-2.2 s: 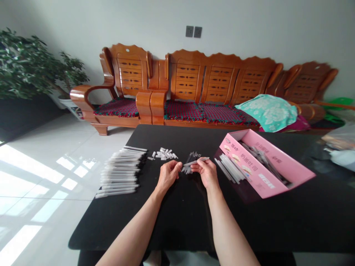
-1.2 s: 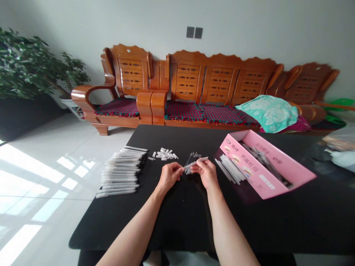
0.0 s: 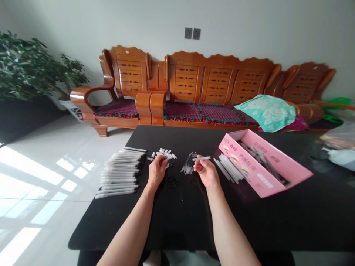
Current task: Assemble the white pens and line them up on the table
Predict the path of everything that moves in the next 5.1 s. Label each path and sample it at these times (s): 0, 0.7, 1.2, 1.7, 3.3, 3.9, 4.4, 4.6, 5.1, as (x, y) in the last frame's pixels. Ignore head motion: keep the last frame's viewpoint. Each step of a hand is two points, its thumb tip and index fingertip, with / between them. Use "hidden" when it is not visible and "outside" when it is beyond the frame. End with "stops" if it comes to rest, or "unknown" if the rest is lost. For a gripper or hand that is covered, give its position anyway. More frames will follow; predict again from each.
white pen: (201, 159) (196, 163) (195, 164) (194, 166) hidden hidden hidden hidden hidden
white pen cap: (165, 159) (179, 165) (183, 167) hidden hidden hidden hidden hidden hidden
left hand: (168, 160)/(169, 160) (180, 164)/(181, 165) (184, 169)/(185, 167) (188, 170)/(189, 172) (112, 163)/(115, 156) (179, 168)/(181, 166) (179, 168)/(179, 171) (176, 167)/(176, 170) (173, 167)/(175, 168)
right hand: (201, 161)/(199, 157) (196, 161)/(194, 161) (194, 161)/(192, 162) (195, 161)/(194, 164) (221, 164)/(220, 164) (217, 167)/(217, 168) (212, 167)/(214, 169) (212, 164)/(212, 167) (213, 159)/(213, 161)

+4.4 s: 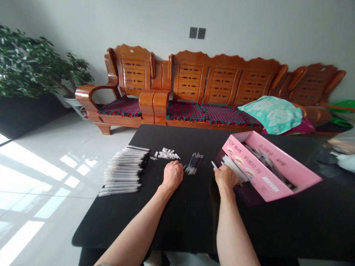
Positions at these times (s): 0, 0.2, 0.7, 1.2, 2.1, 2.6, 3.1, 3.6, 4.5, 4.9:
white pen barrel: (216, 168) (215, 165) (215, 165) (218, 161) (202, 164) (212, 161) (207, 162) (201, 163) stops
thin ink refill: (187, 164) (185, 163) (186, 163) (195, 166) (192, 169) hidden hidden hidden hidden hidden
small black pen tip: hidden hidden hidden hidden hidden hidden (178, 164) (185, 169) stops
left hand: (181, 169)/(181, 171) (179, 167)/(178, 170) (176, 168)/(178, 169) (180, 171)/(182, 172) (187, 169)/(187, 170) (172, 164)/(172, 162) (178, 165)/(179, 165) (185, 166)/(184, 166) (187, 167)/(184, 169) (187, 167)/(184, 169)
right hand: (215, 169)/(217, 171) (215, 165)/(215, 169) (216, 160)/(216, 162) (221, 160)/(223, 158) (203, 163)/(203, 162) (212, 160)/(213, 160) (210, 160)/(209, 160) (204, 162)/(204, 161) (201, 162)/(202, 162) (200, 162)/(202, 162)

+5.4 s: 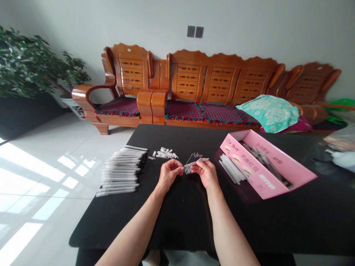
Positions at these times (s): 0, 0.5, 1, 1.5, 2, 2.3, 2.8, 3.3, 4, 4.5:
white pen barrel: (196, 163) (196, 163) (196, 163) (196, 162) (196, 163) (196, 163) (197, 166) (205, 160) (199, 163) (197, 164)
white pen cap: hidden hidden hidden hidden hidden hidden (167, 166) (166, 168) (180, 168) (184, 168)
left hand: (186, 167)/(182, 168) (184, 166)/(182, 170) (185, 167)/(182, 168) (185, 167)/(182, 164) (184, 165)/(183, 166) (186, 167)/(183, 173) (165, 160)/(166, 160) (168, 168)/(167, 167) (183, 167)/(182, 168) (184, 169)/(185, 168)
right hand: (197, 161)/(199, 161) (197, 161)/(198, 161) (197, 161)/(199, 161) (197, 161)/(198, 161) (197, 161)/(198, 161) (197, 161)/(198, 161) (199, 162)/(199, 152) (203, 161)/(202, 157) (197, 161)/(195, 161) (195, 162)/(194, 163)

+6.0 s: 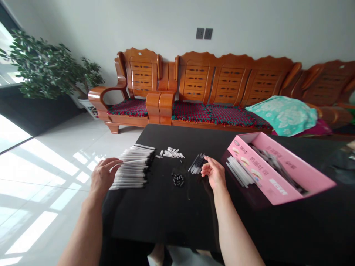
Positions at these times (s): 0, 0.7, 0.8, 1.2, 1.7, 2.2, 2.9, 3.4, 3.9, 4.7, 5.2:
white pen barrel: hidden hidden hidden (220, 169) (211, 165) (219, 161) (221, 160) (217, 160) (213, 162) (207, 161) (206, 162)
left hand: (120, 164)/(123, 162) (125, 161)/(127, 154) (135, 157)/(136, 151) (180, 163)/(182, 160) (187, 169)/(187, 171) (179, 164)/(180, 166) (184, 166)/(185, 168) (178, 159)/(178, 159) (182, 165)/(186, 164) (193, 168)/(190, 167) (193, 167)/(190, 167)
right hand: (209, 158)/(205, 158) (227, 161)/(226, 162) unknown

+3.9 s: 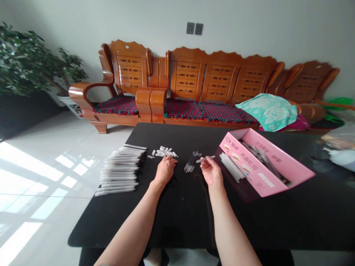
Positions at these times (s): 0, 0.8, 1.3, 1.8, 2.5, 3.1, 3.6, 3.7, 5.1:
white pen barrel: (206, 159) (199, 159) (198, 160) stops
left hand: (175, 164)/(179, 163) (185, 166)/(182, 165) (186, 166)/(183, 166) (186, 165)/(183, 166) (185, 165)/(183, 170) (185, 165)/(183, 170) (185, 165)/(183, 169) (186, 166)/(183, 165) (188, 172)/(185, 172)
right hand: (207, 158)/(207, 157) (199, 159)/(199, 158) stops

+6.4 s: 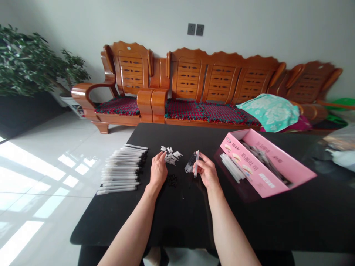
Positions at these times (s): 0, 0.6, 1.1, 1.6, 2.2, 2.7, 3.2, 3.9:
white pen barrel: (196, 163) (204, 158) (199, 161) (197, 163) (196, 164) (187, 162) (109, 164) hidden
white pen cap: hidden (162, 161) (176, 163) (182, 166) hidden hidden hidden hidden
left hand: (163, 161)/(166, 154) (165, 162)/(163, 161) (178, 163)/(177, 163) (184, 166)/(183, 166) (187, 169)/(188, 171) (178, 163)/(181, 163) (107, 162)/(109, 162) (119, 157)/(121, 154)
right hand: (198, 160)/(197, 153) (203, 159)/(201, 155) (197, 160)/(195, 160) (195, 161)/(192, 162) (196, 160)/(195, 163) (201, 157)/(196, 158) (204, 156)/(199, 156) unknown

